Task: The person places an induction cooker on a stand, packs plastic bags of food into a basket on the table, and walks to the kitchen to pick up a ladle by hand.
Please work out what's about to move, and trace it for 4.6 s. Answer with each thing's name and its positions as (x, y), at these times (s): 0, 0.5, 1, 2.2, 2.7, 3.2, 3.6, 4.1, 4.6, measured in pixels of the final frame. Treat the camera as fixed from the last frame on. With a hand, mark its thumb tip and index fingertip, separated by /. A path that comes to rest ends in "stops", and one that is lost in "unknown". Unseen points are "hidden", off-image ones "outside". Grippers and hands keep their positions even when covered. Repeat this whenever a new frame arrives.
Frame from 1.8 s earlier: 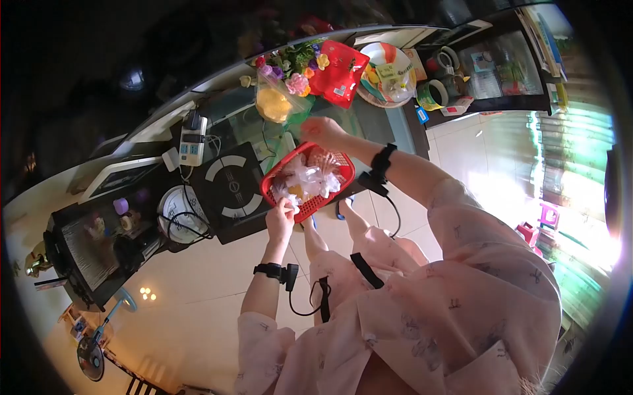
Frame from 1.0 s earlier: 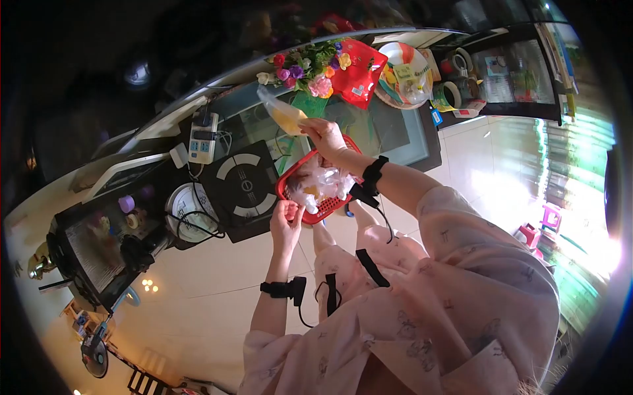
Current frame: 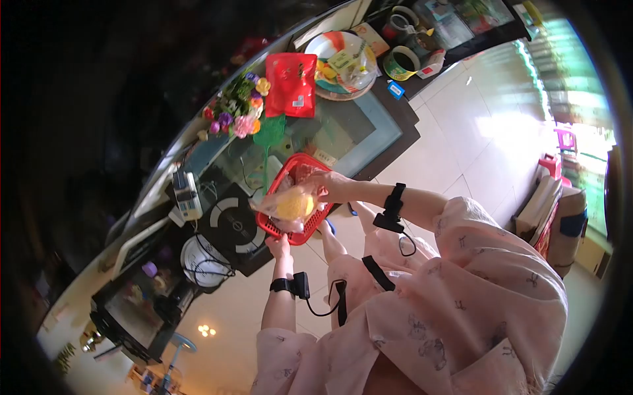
red food pouch: (291, 85) (292, 82) (295, 87) (283, 192) (284, 181) stops
clear plastic packet with green label: (349, 66) (349, 66) (349, 66) (349, 66) (352, 67) (331, 70) stops
left hand: (285, 230)/(275, 230) (284, 233)/(273, 232) (283, 233)/(270, 230) (286, 229)/(266, 220) (291, 237)/(255, 235) (287, 234)/(276, 233) (286, 235)/(275, 232) (286, 233)/(275, 229) (292, 229)/(282, 218)
right hand: (319, 193)/(308, 186) (301, 103)/(311, 94) (300, 104)/(305, 94) (315, 179)/(300, 174) (346, 97)/(350, 86) (349, 90)/(348, 83) (356, 81)/(361, 65) (368, 80)/(378, 69) (355, 123)/(355, 114)

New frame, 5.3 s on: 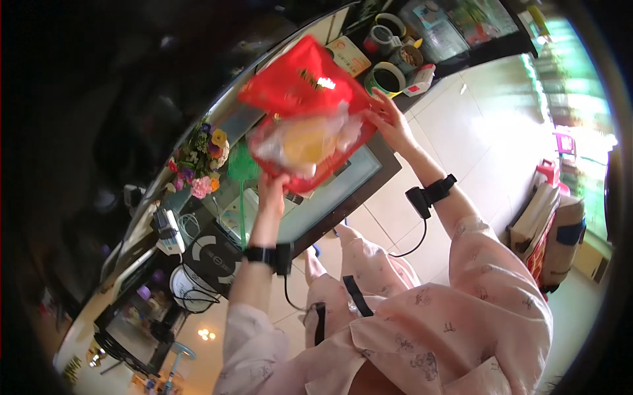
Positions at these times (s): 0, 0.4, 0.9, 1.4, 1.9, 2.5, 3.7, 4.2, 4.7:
red plastic basket: (313, 133) (313, 95) stops
thin black twist tie: hidden hidden (218, 211) (218, 211) (218, 211) (223, 213) (197, 240) hidden hidden
left hand: (287, 175)/(280, 160) (285, 122)/(279, 118) (295, 251)/(297, 251) (276, 277)/(279, 274) (259, 261)/(256, 259) (240, 240)/(231, 233) (200, 240)/(196, 246) (223, 255)/(225, 255) (263, 189)/(255, 185)
right hand: (368, 113)/(370, 93) (377, 150)/(375, 143) (312, 201)/(305, 196) (265, 193)/(255, 191) (279, 212)/(275, 210) (339, 235)/(338, 233) (337, 253)/(336, 250) (365, 254)/(365, 251) (402, 257)/(402, 256)

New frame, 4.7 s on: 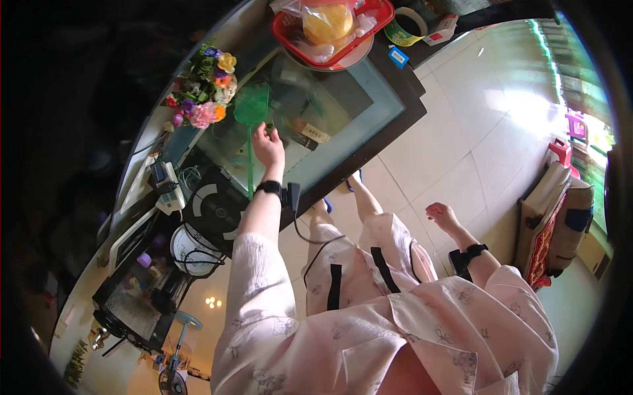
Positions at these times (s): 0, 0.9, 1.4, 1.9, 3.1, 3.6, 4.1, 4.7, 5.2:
left hand: (275, 129)/(266, 124) (269, 193)/(272, 195) (238, 204)/(235, 192) (343, 241)/(342, 240) (456, 307)/(456, 304) (415, 337)/(416, 333) (407, 351)/(406, 351) (391, 374)/(391, 374) (384, 371)/(383, 371)
right hand: (428, 210)/(427, 209) (453, 203)/(451, 201) (474, 290)/(474, 288) (404, 332)/(406, 329) (389, 366)/(389, 365) (370, 377)/(370, 376) (365, 383)/(365, 382) (356, 390)/(356, 389) (355, 393)/(355, 392)

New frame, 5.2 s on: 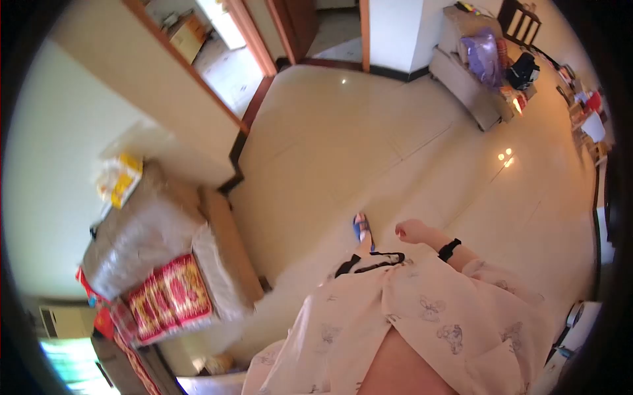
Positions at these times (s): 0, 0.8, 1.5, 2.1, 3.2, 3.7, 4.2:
left hand: (302, 317)/(303, 321) (277, 155)/(278, 155) (233, 86)/(234, 89) (186, 76)/(187, 77) (154, 110)/(157, 111) (136, 138)/(137, 138) (70, 149)/(69, 151)
right hand: (403, 234)/(400, 232) (353, 71)/(351, 71) (258, 37)/(258, 38) (211, 35)/(211, 36) (143, 80)/(143, 81) (118, 114)/(119, 115) (89, 132)/(88, 133)

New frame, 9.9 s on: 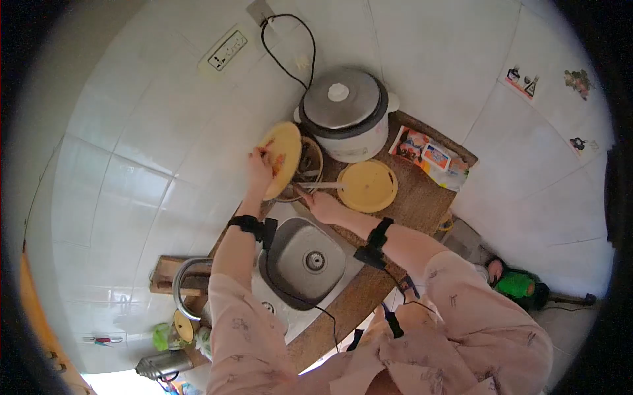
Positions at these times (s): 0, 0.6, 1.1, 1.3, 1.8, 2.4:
yellow enamel pot lid with black knob: (278, 160) (274, 163) (288, 170) (285, 172) (285, 172) hidden
metal ladle with wooden handle: (302, 193) (356, 202) (406, 243) (331, 309) outside outside
left hand: (265, 152)/(263, 149) (261, 154)/(259, 151) (283, 175)/(275, 166) (287, 282)/(282, 270) outside outside
right hand: (305, 195)/(305, 192) (390, 214)/(381, 229) (459, 274)/(446, 277) (412, 320)/(403, 305) outside outside

